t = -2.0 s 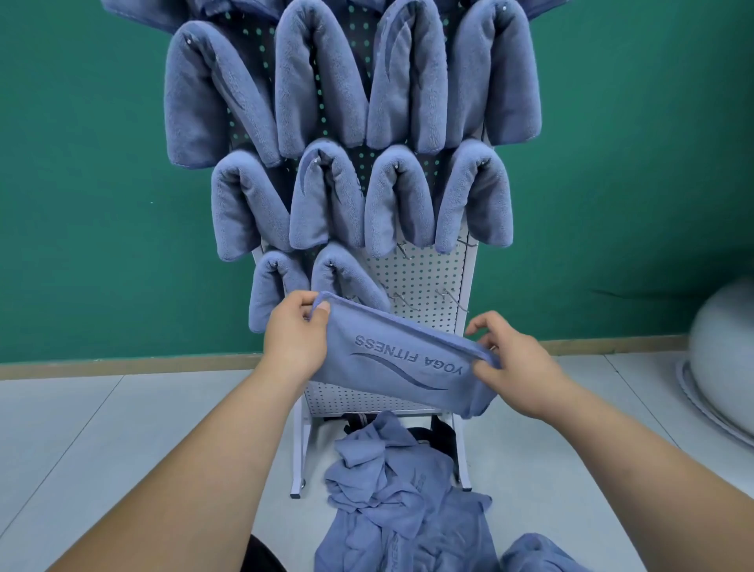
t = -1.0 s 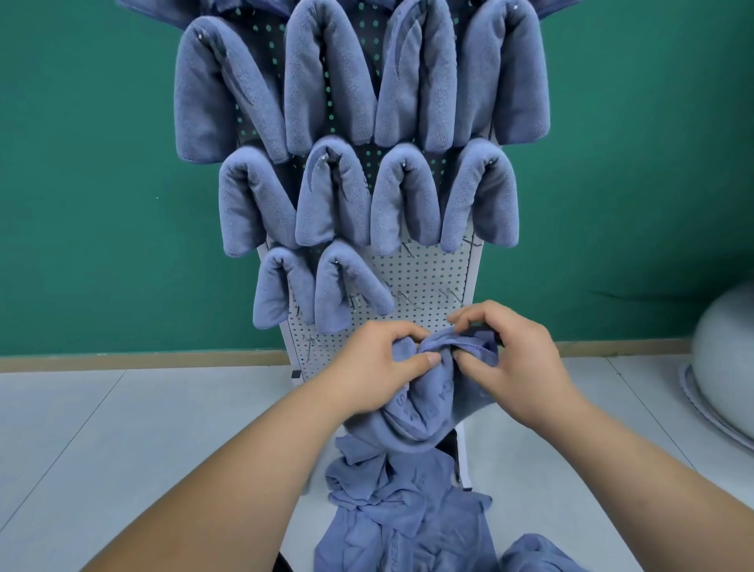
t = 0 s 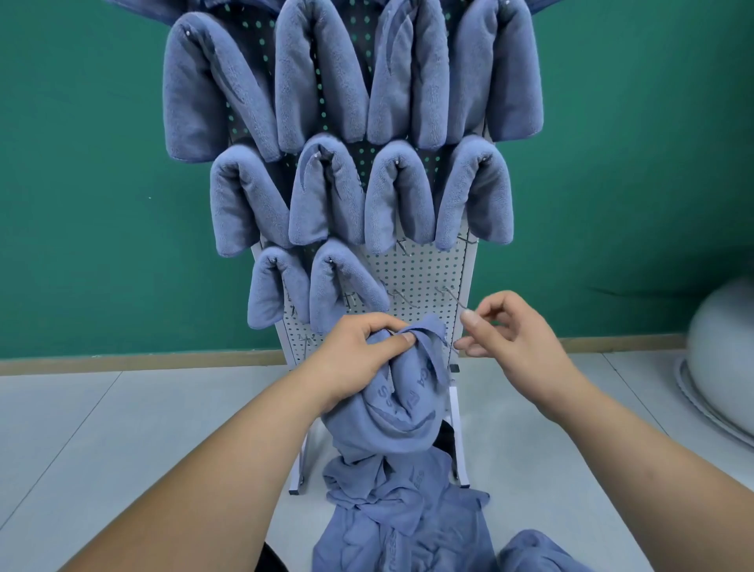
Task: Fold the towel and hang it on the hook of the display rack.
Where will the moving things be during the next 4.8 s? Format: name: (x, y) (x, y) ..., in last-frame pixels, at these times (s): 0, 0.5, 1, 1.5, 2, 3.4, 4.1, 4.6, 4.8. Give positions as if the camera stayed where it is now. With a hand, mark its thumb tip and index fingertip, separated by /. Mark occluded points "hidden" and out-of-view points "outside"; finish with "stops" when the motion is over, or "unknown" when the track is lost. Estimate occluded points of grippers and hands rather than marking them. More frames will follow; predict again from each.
blue towel with YOGA FITNESS print: (395, 392) (395, 365) (400, 357) (396, 370) (388, 409) (423, 356) (435, 369) (448, 357) (444, 356)
left hand: (411, 334)/(416, 334) (385, 312)/(397, 311) (375, 316)/(381, 319) (378, 333)/(384, 338) (410, 357)/(406, 366) (352, 305)/(350, 309) (348, 334)/(332, 312) (359, 331)/(358, 318) (358, 350)/(364, 330)
right hand: (459, 318)/(474, 320) (458, 334)/(458, 339) (487, 306)/(473, 310) (486, 333)/(475, 326) (427, 444)/(415, 332) (521, 321)/(510, 334) (514, 338)/(523, 320) (529, 318)/(530, 307) (528, 323)/(519, 296)

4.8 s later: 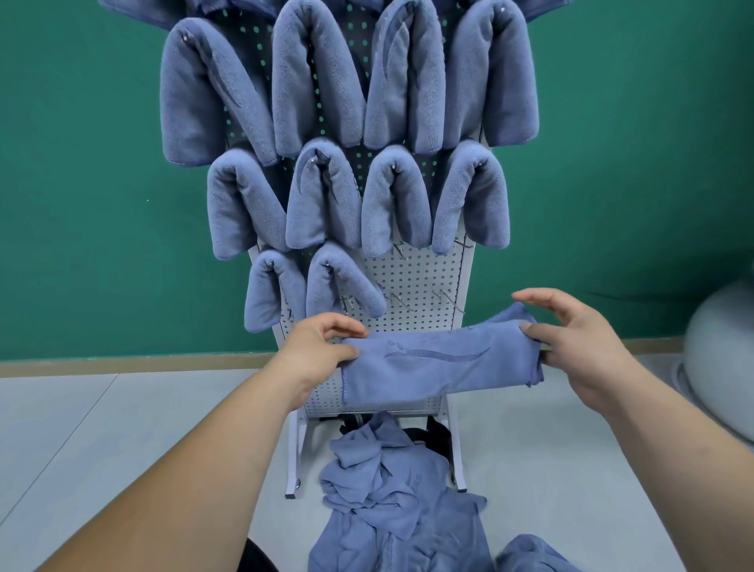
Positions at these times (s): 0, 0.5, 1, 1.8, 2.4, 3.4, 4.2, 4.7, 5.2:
blue towel with YOGA FITNESS print: (441, 360) (440, 357) (438, 348) (438, 369) (421, 352) (406, 260) (404, 278) stops
left hand: (354, 354)/(361, 334) (370, 365)/(372, 335) (342, 321)/(348, 320) (357, 337)/(338, 357) (407, 344)/(396, 329) (379, 285)/(381, 252) (395, 316)/(391, 326) (386, 504)/(384, 471) outside
right hand: (524, 327)/(515, 301) (514, 353)/(506, 325) (524, 331)/(517, 327) (508, 353)/(524, 364) (437, 338)/(445, 332) (431, 273)/(422, 251) (417, 318)/(439, 287) (442, 504)/(444, 463) outside

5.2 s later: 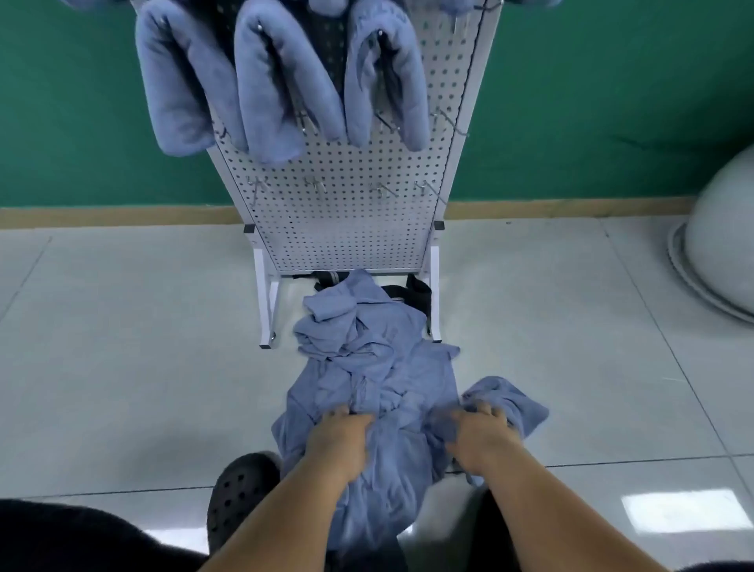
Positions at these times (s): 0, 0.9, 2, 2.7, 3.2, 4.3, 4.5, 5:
blue towel: (501, 407) (446, 394) (466, 284) (414, 271) (388, 275) (431, 266) (427, 272) (418, 244)
left hand: (364, 446)/(369, 426) (431, 380)/(432, 365) (390, 182)/(386, 189) (452, 220)/(417, 213) (442, 190)/(432, 197) (455, 206)/(435, 208) (450, 204)/(435, 208) (409, 192)/(408, 164)
right hand: (460, 451)/(455, 411) (458, 359)/(459, 354) (489, 187)/(506, 190) (473, 200)/(487, 198) (436, 211)/(444, 201) (454, 179)/(448, 187) (456, 183)/(451, 178) (471, 206)/(437, 174)

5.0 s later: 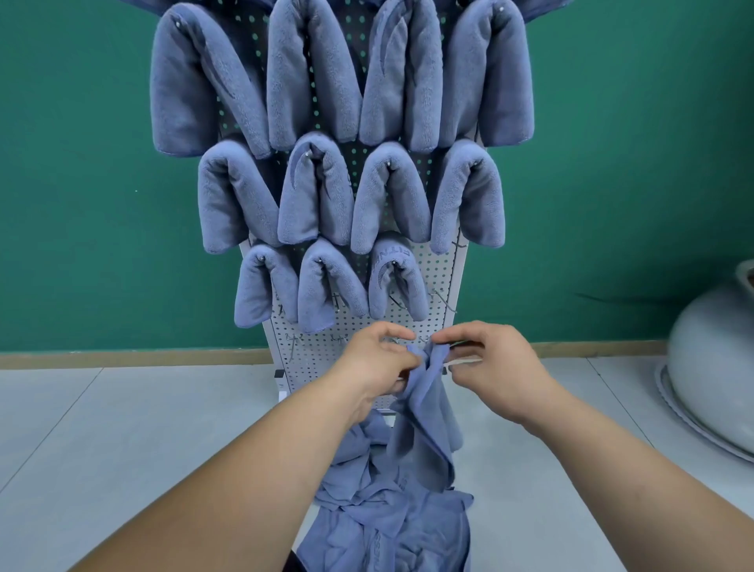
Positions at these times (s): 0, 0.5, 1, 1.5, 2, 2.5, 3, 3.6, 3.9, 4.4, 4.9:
blue towel: (424, 419) (424, 390) (423, 449) (415, 437) (427, 427) (427, 432) (429, 409) (439, 445) (426, 413) (407, 400) (429, 357)
left hand: (416, 359)/(414, 339) (366, 343)/(373, 337) (395, 378)/(397, 359) (406, 371)/(415, 348) (417, 369)/(423, 319) (420, 360)/(424, 328) (418, 327)/(421, 348) (444, 351)/(434, 356) (417, 335)/(420, 350) (311, 303)/(313, 307) (318, 302)/(323, 315)
right hand: (461, 373)/(434, 351) (486, 306)/(489, 314) (454, 371)/(460, 374) (430, 377)/(429, 373) (433, 362)/(433, 362) (437, 367)/(438, 365) (443, 349)/(444, 346) (438, 346)/(447, 351) (432, 357)/(448, 363) (509, 360)/(529, 367) (552, 327)/(553, 331)

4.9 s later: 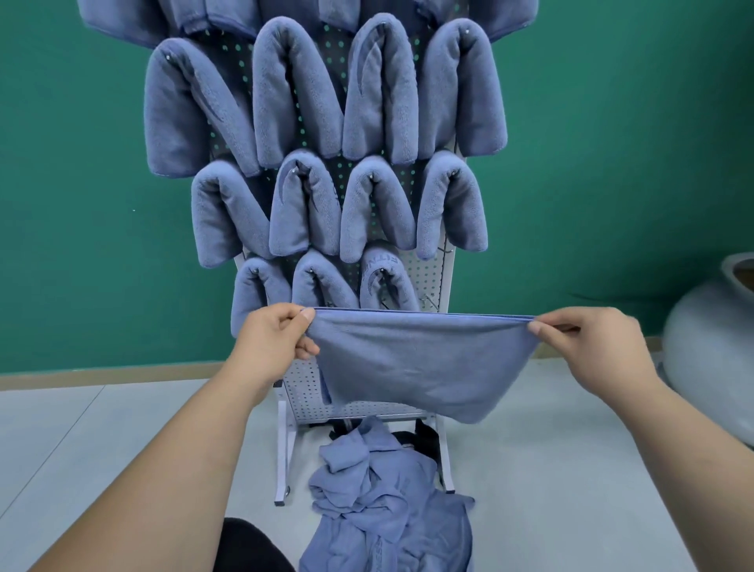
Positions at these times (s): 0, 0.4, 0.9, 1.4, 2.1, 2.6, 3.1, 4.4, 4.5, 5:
blue towel: (418, 360) (422, 391) (437, 346) (429, 404) (429, 420) (435, 372) (414, 386) (422, 377) (418, 375) (424, 350)
left hand: (310, 310)/(315, 323) (324, 320)/(319, 321) (302, 288)/(314, 296) (364, 331)/(360, 337) (420, 342)/(428, 340) (392, 360)/(395, 348) (383, 351)/(379, 345) (388, 306)/(393, 300) (360, 297)/(366, 296) (324, 302)/(326, 326)
right hand: (536, 326)/(537, 330) (548, 323)/(551, 326) (564, 288)/(553, 301) (499, 320)/(496, 331) (437, 341)/(429, 334) (463, 322)/(457, 320) (481, 358)/(479, 360) (460, 406)/(472, 395) (473, 406)/(484, 399) (508, 324)/(504, 332)

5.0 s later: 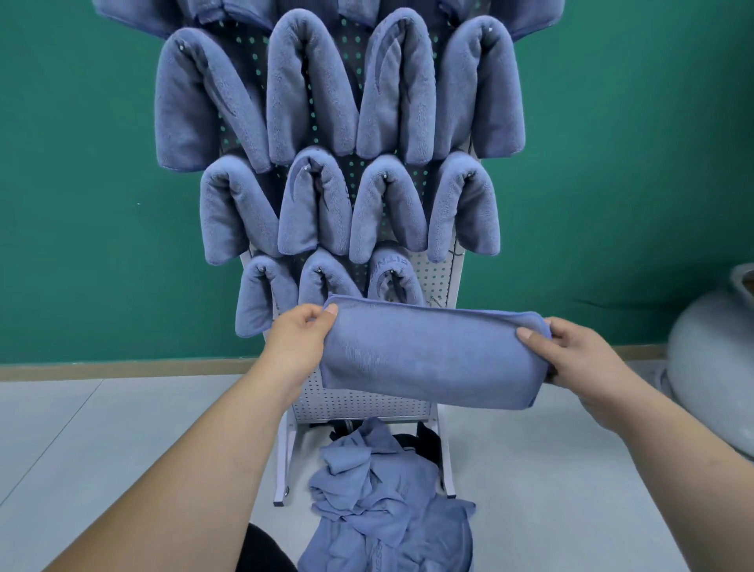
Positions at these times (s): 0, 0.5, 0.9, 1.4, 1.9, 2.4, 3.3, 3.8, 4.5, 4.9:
blue towel: (432, 354) (436, 382) (443, 380) (442, 344) (447, 371) (455, 340) (461, 262) (456, 282) stops
left hand: (332, 302)/(334, 327) (348, 348)/(340, 328) (358, 376)/(366, 354) (353, 318)/(350, 326) (394, 339)/(378, 346) (445, 347)/(446, 319) (436, 275)/(440, 237) (436, 322)/(431, 326) outside/(375, 571) outside
right hand: (520, 331)/(515, 338) (517, 349)/(520, 320) (522, 384)/(505, 360) (523, 334)/(522, 333) (491, 342)/(505, 344) (469, 327)/(461, 314) (477, 266)/(470, 266) (470, 312)/(485, 289) (446, 566)/(437, 527) outside

